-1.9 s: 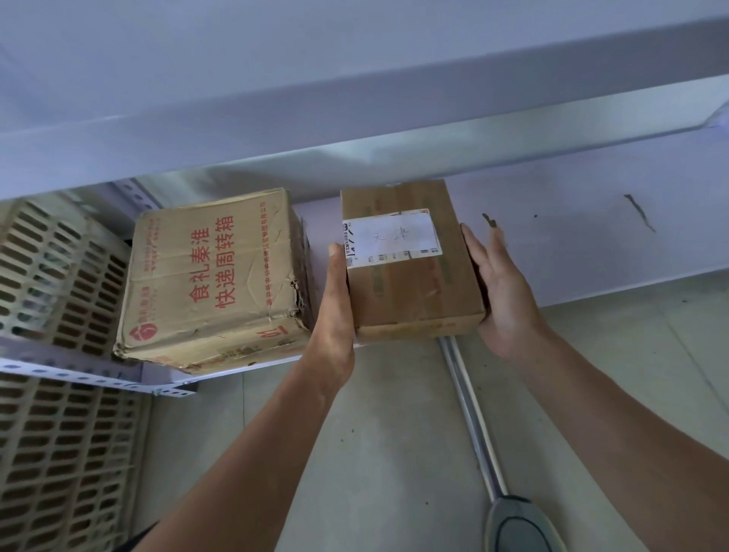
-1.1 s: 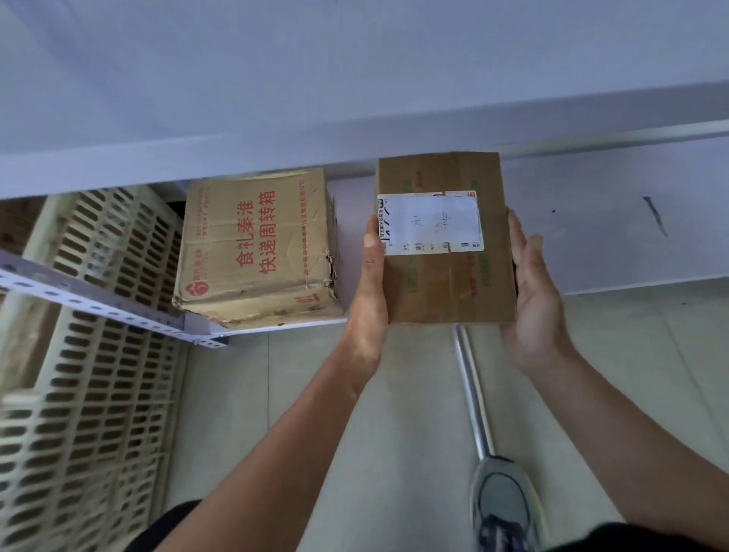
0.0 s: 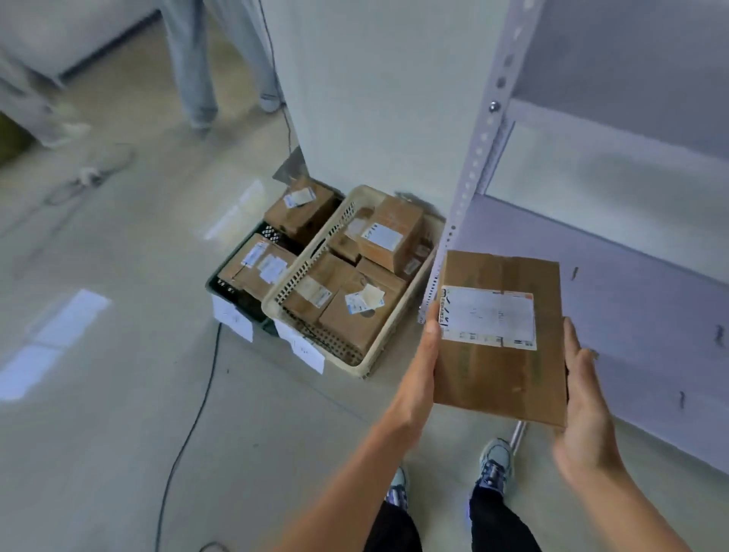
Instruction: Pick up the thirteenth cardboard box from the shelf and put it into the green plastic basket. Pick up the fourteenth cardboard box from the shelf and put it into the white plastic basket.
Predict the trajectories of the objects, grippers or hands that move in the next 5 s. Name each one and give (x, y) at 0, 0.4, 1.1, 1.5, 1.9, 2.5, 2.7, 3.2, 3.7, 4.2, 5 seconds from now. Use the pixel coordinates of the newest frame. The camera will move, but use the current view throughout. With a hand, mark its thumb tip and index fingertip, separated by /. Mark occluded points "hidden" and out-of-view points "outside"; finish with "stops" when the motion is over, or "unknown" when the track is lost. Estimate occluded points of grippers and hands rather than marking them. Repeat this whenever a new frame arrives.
flat brown cardboard box with white label: (499, 336) (372, 320) (243, 272) (197, 251) (202, 239) (237, 248) stops
left hand: (429, 318)/(440, 293) (280, 304)/(303, 284) (174, 247)/(210, 260) (145, 213)/(181, 236) (177, 221)/(193, 228) (218, 226)/(229, 236) (222, 230)/(233, 245) (220, 196)/(235, 202) (227, 150)/(264, 163) (329, 248)/(368, 261) (504, 302)/(507, 309)
right hand: (591, 352)/(566, 313) (440, 313)/(430, 281) (261, 245)/(269, 243) (216, 235)/(228, 240) (208, 221)/(222, 238) (241, 243)/(249, 252) (242, 242)/(250, 251) (258, 209)/(267, 212) (275, 174)/(299, 177) (394, 298)/(431, 280) (630, 365)/(612, 350)

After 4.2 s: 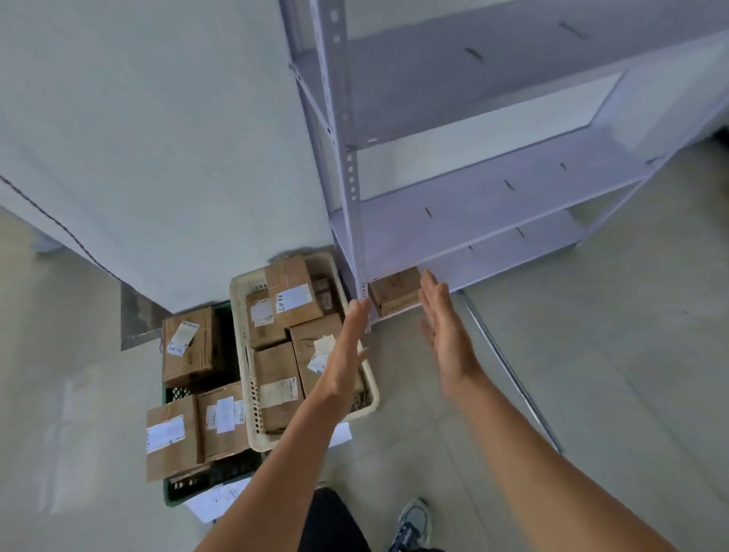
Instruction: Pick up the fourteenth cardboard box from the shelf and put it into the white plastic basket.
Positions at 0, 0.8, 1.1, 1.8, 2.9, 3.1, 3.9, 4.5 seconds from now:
worn cardboard box with red Chinese print: (395, 290) (395, 290) (395, 290) (395, 290) (396, 274) (398, 277) (397, 285) (402, 279)
left hand: (358, 304)/(369, 296) (447, 249)/(444, 254) (446, 265)/(440, 272) (388, 272)/(384, 274) (371, 282)/(381, 282) (378, 279)/(376, 283) (375, 291)/(386, 286) (379, 292)/(389, 281)
right hand: (436, 287)/(423, 267) (527, 222)/(506, 226) (518, 241)/(503, 242) (437, 262)/(434, 263) (432, 262)/(419, 268) (432, 261)/(419, 268) (433, 268)/(418, 273) (435, 271)/(421, 271)

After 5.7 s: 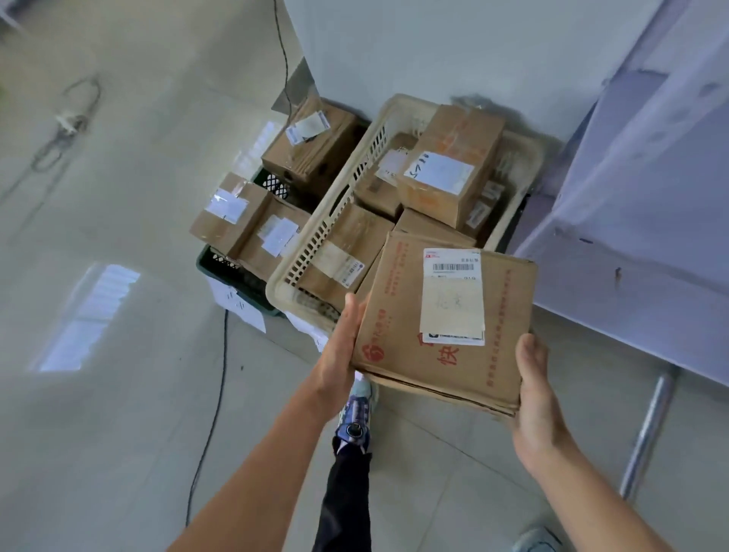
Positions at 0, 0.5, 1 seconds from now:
worn cardboard box with red Chinese print: (445, 321) (407, 237) (421, 236)
left hand: (353, 293)/(391, 290) (351, 204)/(379, 213) (370, 207)/(398, 227)
right hand: (522, 333)/(503, 327) (454, 237)/(441, 246) (463, 235)/(460, 248)

